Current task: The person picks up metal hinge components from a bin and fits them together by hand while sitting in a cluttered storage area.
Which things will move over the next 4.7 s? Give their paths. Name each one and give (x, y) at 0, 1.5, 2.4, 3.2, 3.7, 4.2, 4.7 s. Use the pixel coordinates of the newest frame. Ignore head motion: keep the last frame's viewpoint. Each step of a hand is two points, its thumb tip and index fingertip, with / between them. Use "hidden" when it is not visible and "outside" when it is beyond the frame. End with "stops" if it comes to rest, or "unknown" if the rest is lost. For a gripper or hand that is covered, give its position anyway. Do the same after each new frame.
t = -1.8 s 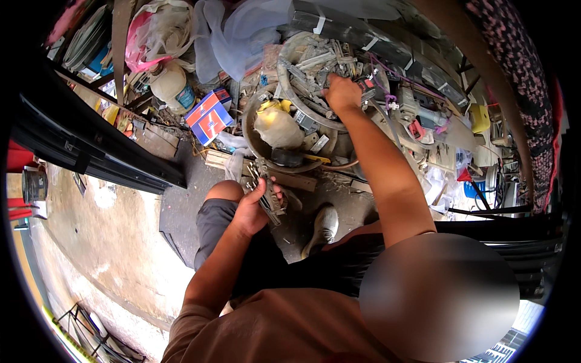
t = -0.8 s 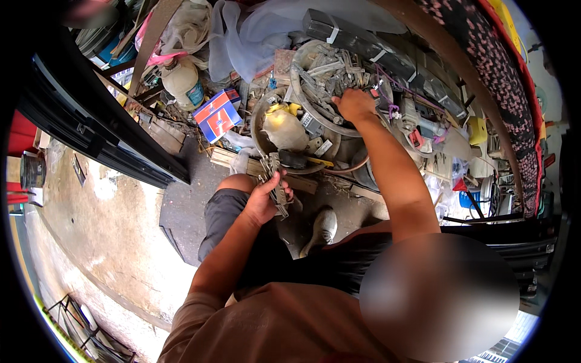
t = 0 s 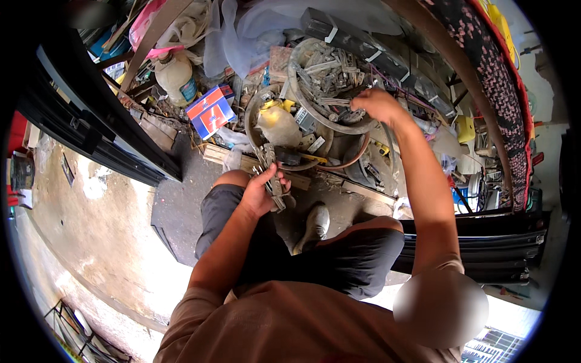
bunch of metal hinges: (271, 177) (271, 141) (266, 146) (257, 148) (251, 150) (260, 154) (268, 152)
folding metal hinge: hidden hidden (305, 134) (296, 125) (293, 122) (288, 127) (286, 136)
left hand: (274, 165)/(280, 165) (286, 148)/(281, 137) (287, 159)/(276, 144) (281, 162)/(273, 143) (265, 156)/(266, 137) (270, 157)/(278, 145) (277, 154)/(289, 147)
right hand: (354, 106)/(357, 106) (296, 170)/(304, 161) (322, 151)/(329, 157) (350, 134)/(343, 146) (355, 131)/(342, 147) (333, 144)/(325, 164) (301, 166)/(308, 172)

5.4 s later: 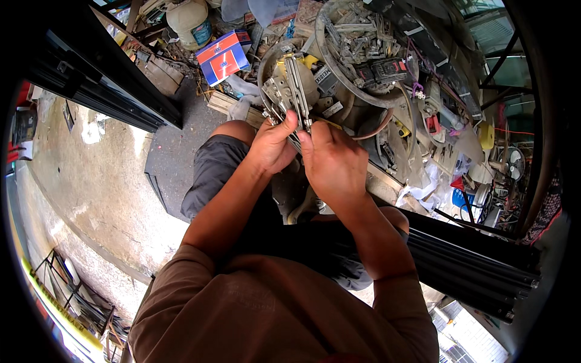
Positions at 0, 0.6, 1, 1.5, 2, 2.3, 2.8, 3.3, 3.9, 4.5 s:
bunch of metal hinges: (278, 104) (279, 107) (276, 105) (276, 105) (279, 106) (280, 107) (282, 108) (280, 110) (278, 112) (276, 117)
folding metal hinge: (298, 93) (300, 96) (297, 92) (295, 94) (297, 94) (296, 97) (303, 98) (302, 101) (299, 100) (298, 108)
left hand: (290, 112)/(303, 100) (305, 120)/(299, 103) (302, 116)/(296, 100) (299, 119)/(295, 103) (301, 116)/(295, 100) (303, 120)/(299, 107) (308, 122)/(306, 111) (307, 122)/(305, 111) (306, 124)/(304, 114) (287, 110)/(292, 98)
right hand: (302, 135)/(318, 140) (316, 128)/(330, 139) (309, 128)/(320, 138) (305, 131)/(318, 138) (319, 123)/(313, 130) (322, 124)/(310, 133) (330, 126)/(312, 133) (330, 127)/(310, 133) (327, 131)/(310, 133) (307, 145)/(330, 118)

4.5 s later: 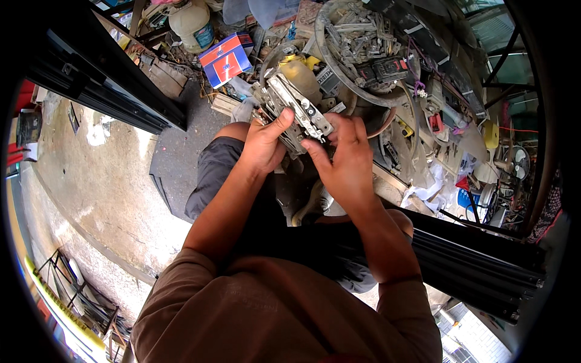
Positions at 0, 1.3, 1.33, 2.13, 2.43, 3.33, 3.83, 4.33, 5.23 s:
bunch of metal hinges: (277, 116) (272, 113) (272, 113) (286, 128) (286, 127) (281, 119) (285, 118) (288, 118) (282, 116)
folding metal hinge: (299, 107) (294, 108) (294, 108) (296, 105) (296, 106) (299, 106) (301, 105) (310, 105) (311, 103)
left hand: (288, 109)/(293, 98) (282, 108)/(295, 101) (282, 109)/(295, 101) (293, 119)/(304, 116) (291, 121)/(303, 114) (292, 119)/(301, 111) (301, 124)/(304, 113) (311, 128)/(309, 111) (308, 125)/(305, 101)
right hand: (308, 144)/(331, 117) (304, 144)/(321, 115) (303, 144)/(320, 115) (321, 130)/(322, 114) (323, 130)/(324, 113) (308, 143)/(313, 118) (317, 139)/(319, 118) (333, 131)/(334, 116) (343, 131)/(339, 117)

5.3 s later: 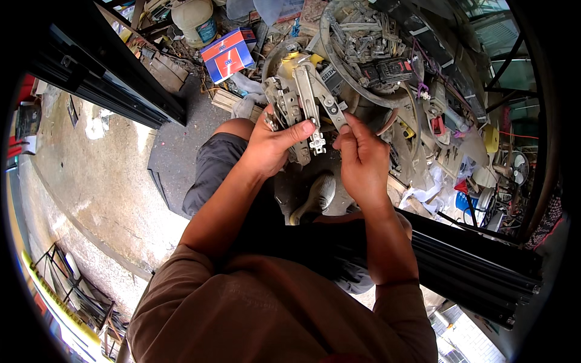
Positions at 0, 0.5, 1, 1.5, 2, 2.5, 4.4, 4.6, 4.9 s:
bunch of metal hinges: (285, 113) (284, 112) (287, 116) (276, 123) hidden hidden hidden hidden hidden
folding metal hinge: (315, 102) (312, 103) (319, 103) (343, 93) (326, 74) (344, 81) (364, 73) (381, 81) (362, 80)
left hand: (312, 125)/(309, 100) (308, 122)/(307, 104) (292, 110)/(306, 105) (278, 109)/(298, 98) unknown
right hand: (347, 132)/(342, 118) (326, 141)/(321, 127) (346, 125)/(336, 118) (365, 116)/(358, 111) (348, 93)/(335, 91) (370, 107)/(357, 103) (377, 95)/(368, 92) (383, 100)/(376, 98) (371, 107)/(360, 100)

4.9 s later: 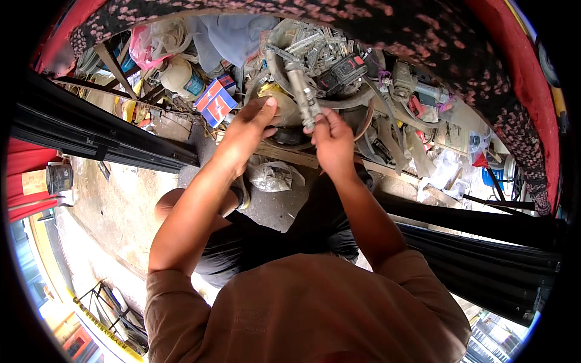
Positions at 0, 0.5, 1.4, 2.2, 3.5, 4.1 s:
folding metal hinge: (303, 95) (243, 104) (236, 113) (234, 113) (261, 123) (278, 136)
slim metal hinge: hidden hidden hidden hidden (400, 81) (391, 98)
black and red battery pack: (345, 72) (345, 72) (332, 82) stops
left hand: (272, 99)/(276, 104) (236, 90)/(247, 92) (232, 103)/(239, 104) (229, 105)/(237, 104) (278, 112)/(276, 115) (297, 129)/(296, 133)
right hand: (318, 115)/(309, 113) (340, 50)/(349, 41) (336, 73)/(349, 83) (351, 50)/(357, 51) (403, 59)/(395, 61) (393, 77)/(383, 81)

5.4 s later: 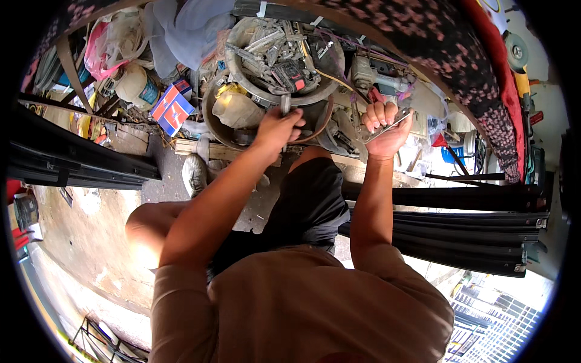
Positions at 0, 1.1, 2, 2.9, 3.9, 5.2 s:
folding metal hinge: (285, 113) (333, 97) (334, 109) (331, 107) (322, 109) (317, 106)
slim metal hinge: (389, 126) (383, 149) (377, 153) (378, 142) (379, 144) (360, 142)
left hand: (301, 112)/(300, 114) (346, 108)/(344, 106) (343, 123)/(336, 118) (333, 114)/(327, 108) (328, 113)/(326, 110) (330, 112)/(332, 107)
right hand: (413, 109)/(392, 124) (411, 137)/(382, 150) (408, 142)/(383, 152) (405, 135)/(378, 142) (407, 132)/(384, 142) (388, 138)/(377, 134)

